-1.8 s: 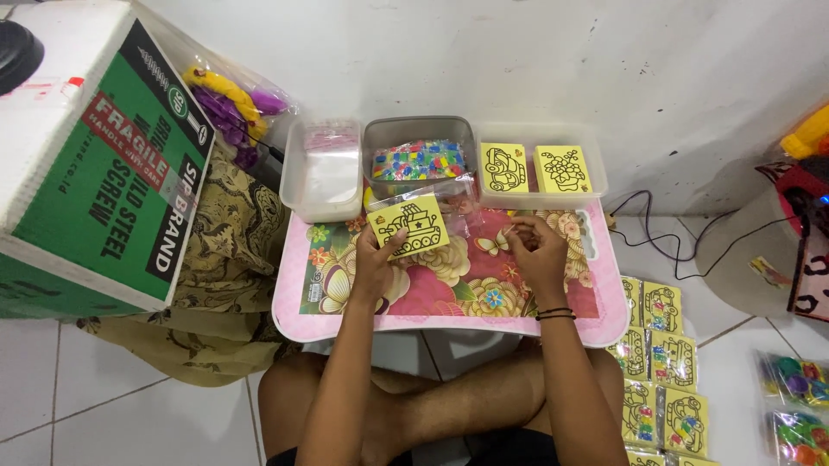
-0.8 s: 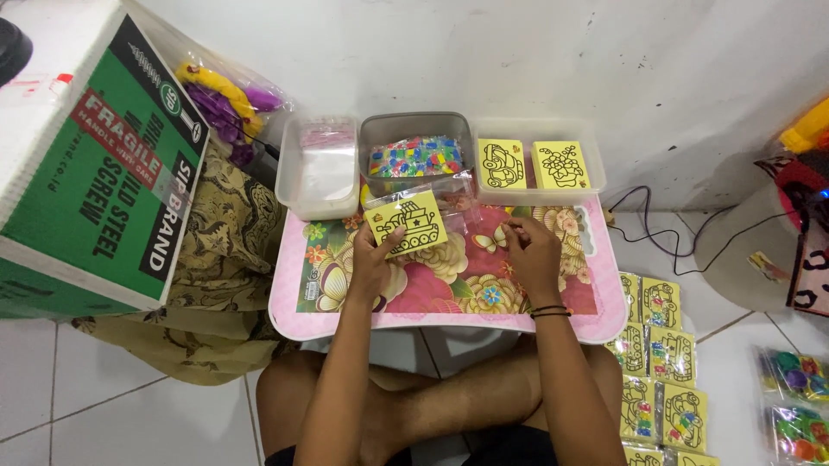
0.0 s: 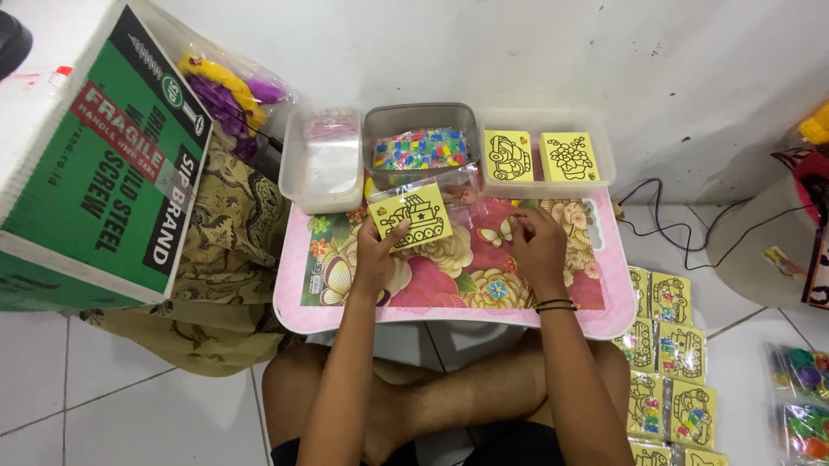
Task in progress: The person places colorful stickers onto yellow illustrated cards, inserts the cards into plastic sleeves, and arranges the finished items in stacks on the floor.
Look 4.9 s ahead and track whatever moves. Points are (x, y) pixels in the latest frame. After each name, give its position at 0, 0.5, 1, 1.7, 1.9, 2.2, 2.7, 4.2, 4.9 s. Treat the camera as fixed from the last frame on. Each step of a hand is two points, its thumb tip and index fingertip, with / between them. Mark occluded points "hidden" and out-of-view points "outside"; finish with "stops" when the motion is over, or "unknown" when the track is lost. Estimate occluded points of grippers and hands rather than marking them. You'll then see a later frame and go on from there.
right hand: (509, 219)/(509, 218) (513, 222)/(510, 211) (521, 214)/(528, 203) (511, 217)/(517, 220) (503, 222)/(508, 225) (500, 219)/(514, 207) (468, 209)/(469, 203) (445, 230)/(437, 224) (461, 219)/(444, 224)

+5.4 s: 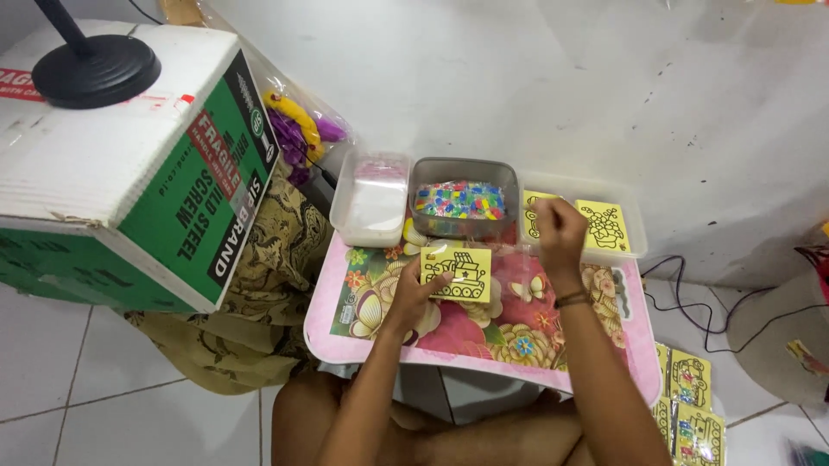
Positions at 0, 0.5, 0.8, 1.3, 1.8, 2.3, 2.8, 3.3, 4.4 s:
yellow tank card in clear plastic sleeve: (457, 273) (459, 272) (457, 272) (456, 274) (463, 279) (466, 280) (465, 291) (462, 297) (464, 301)
small multicolored sticker packet: hidden hidden (462, 193) (539, 245) (506, 272) (475, 274) (463, 282) (472, 283) (474, 286)
left hand: (455, 272)/(446, 268) (457, 271)/(448, 266) (455, 271)/(445, 265) (454, 275)/(444, 267) (463, 281)/(454, 274) (461, 285)/(453, 277) (459, 286)/(460, 284) (460, 291)/(458, 288) (463, 295)/(456, 297)
right hand: (536, 202)/(530, 213) (456, 208)/(449, 202) (460, 197)/(461, 193) (560, 239)/(568, 237) (527, 267)/(529, 263) (505, 266)/(506, 269) (491, 278)/(501, 278) (495, 281)/(516, 257) (488, 289)/(487, 279)

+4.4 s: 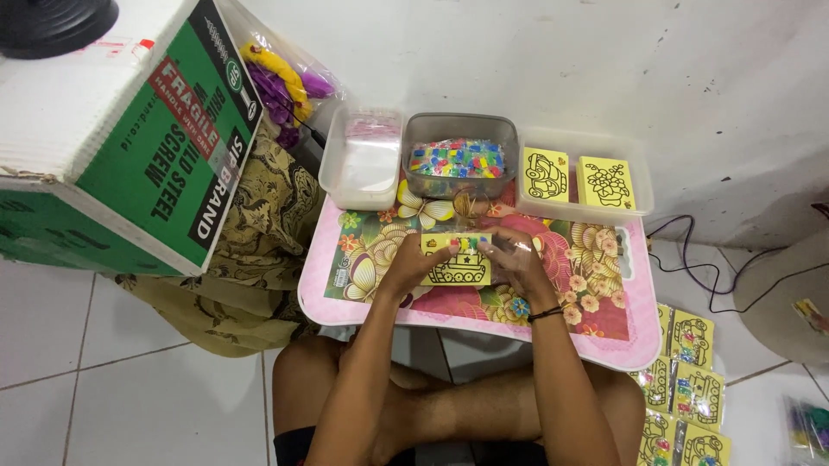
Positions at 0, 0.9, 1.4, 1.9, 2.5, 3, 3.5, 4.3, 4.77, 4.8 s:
yellow tank card in clear plastic sleeve: (457, 259) (461, 264) (462, 266) (461, 261) (459, 236) (476, 263) (472, 258) (469, 254) stops
small multicolored sticker packet: (468, 243) (455, 248) (454, 248) (450, 243) (440, 228) (459, 271) (455, 267) (453, 265) stops
left hand: (456, 252)/(449, 255) (455, 255)/(445, 262) (459, 256)/(451, 263) (456, 253)/(452, 255) (452, 235)/(450, 242) (451, 238)/(443, 210) (452, 241)/(443, 207) (460, 246)/(448, 205) (452, 242)/(438, 203) (452, 242)/(438, 204)
right hand: (482, 246)/(481, 236) (472, 259)/(481, 254) (479, 251)/(486, 251) (470, 254)/(483, 254) (487, 243)/(493, 228) (495, 243)/(518, 201) (497, 243)/(523, 202) (491, 242)/(513, 206) stops

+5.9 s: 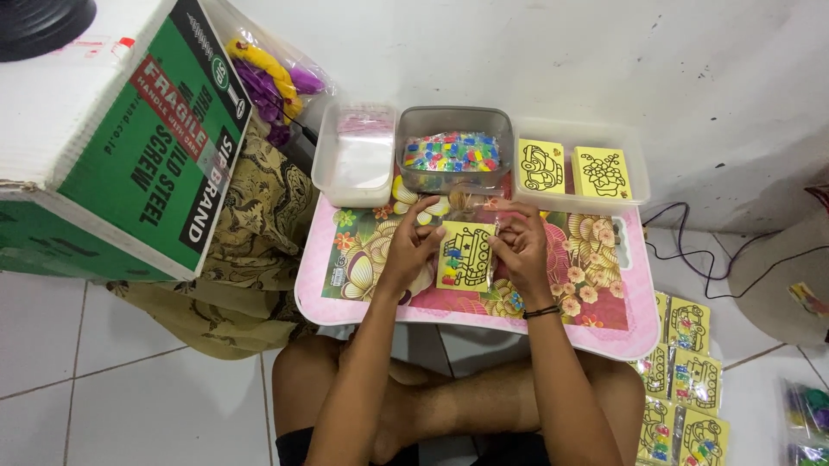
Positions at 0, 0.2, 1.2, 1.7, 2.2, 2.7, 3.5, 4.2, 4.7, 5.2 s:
yellow tank card in clear plastic sleeve: (466, 255) (465, 255) (471, 272) (471, 280) (466, 271) (462, 264) (461, 256) (467, 262) (482, 259) (497, 266)
small multicolored sticker packet: (451, 267) (449, 265) (457, 282) (457, 291) (452, 280) (446, 272) (447, 266) (454, 273) (468, 267) (482, 274)
left hand: (444, 230)/(440, 197) (440, 229)/(434, 200) (450, 245)/(453, 236) (450, 254)/(452, 244) (446, 242)/(448, 234) (443, 232)/(447, 226) (433, 222)/(437, 227) (442, 227)/(447, 233) (446, 232)/(451, 229) (480, 269)/(485, 250)
right hand: (491, 238)/(509, 207) (489, 236)/(494, 213) (497, 246)/(488, 235) (497, 250)/(489, 247) (493, 241)/(486, 237) (484, 238)/(485, 234) (498, 224)/(498, 214) (488, 234)/(490, 230) (507, 233)/(507, 228) (518, 251)/(516, 234)

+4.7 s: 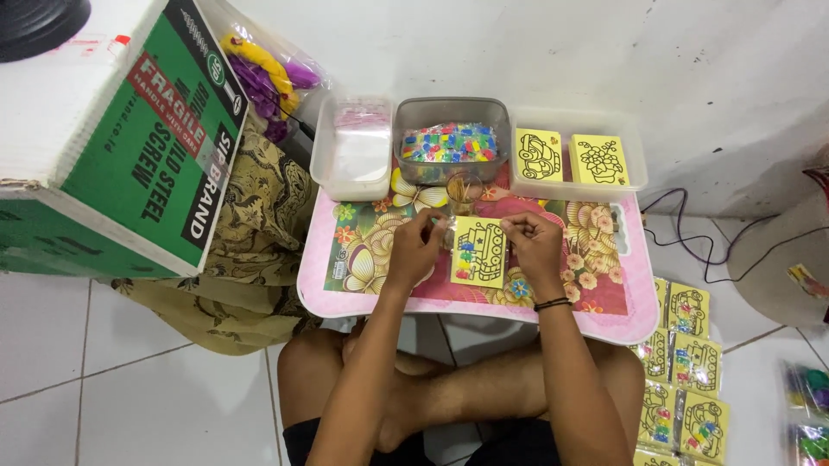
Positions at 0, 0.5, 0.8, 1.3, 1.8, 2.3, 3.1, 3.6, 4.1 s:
yellow tank card in clear plastic sleeve: (479, 251) (494, 257) (495, 259) (495, 258) (490, 258) (497, 258) stops
small multicolored sticker packet: (465, 259) (479, 265) stops
left hand: (443, 224)/(447, 222) (477, 260)/(481, 242) (478, 260)/(482, 242) (482, 260)/(483, 240) (484, 263)/(485, 236) (480, 267)/(483, 241) (472, 251)/(471, 219) stops
right hand: (503, 224)/(503, 220) (515, 242)/(512, 225) (522, 262)/(506, 238) (511, 254)/(512, 229) (500, 259)/(494, 235) (514, 246)/(513, 218) (516, 249)/(518, 228) (522, 243)/(529, 220) (522, 246)/(533, 228)

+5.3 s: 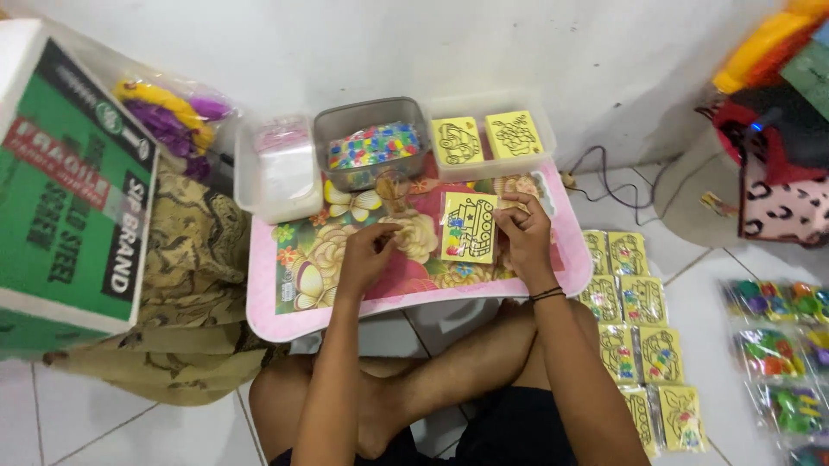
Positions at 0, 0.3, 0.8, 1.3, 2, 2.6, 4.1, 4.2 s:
yellow tank card in clear plastic sleeve: (469, 228) (545, 235) (665, 295) (669, 316) (593, 288) (575, 284) (577, 292) (577, 292)
small multicolored sticker packet: (455, 236) (529, 243) (646, 299) (652, 320) (584, 290) hidden hidden hidden
left hand: (395, 244)/(402, 229) (389, 243)/(398, 230) (384, 239)/(388, 230) (387, 238)/(389, 228) (377, 239)/(378, 229) stops
right hand: (495, 212)/(504, 196) (579, 220)/(587, 207) (706, 281)/(703, 280) (712, 312)/(707, 309) (615, 272)/(617, 267) (559, 291)/(577, 265) (584, 295)/(607, 284) (587, 300)/(607, 284)

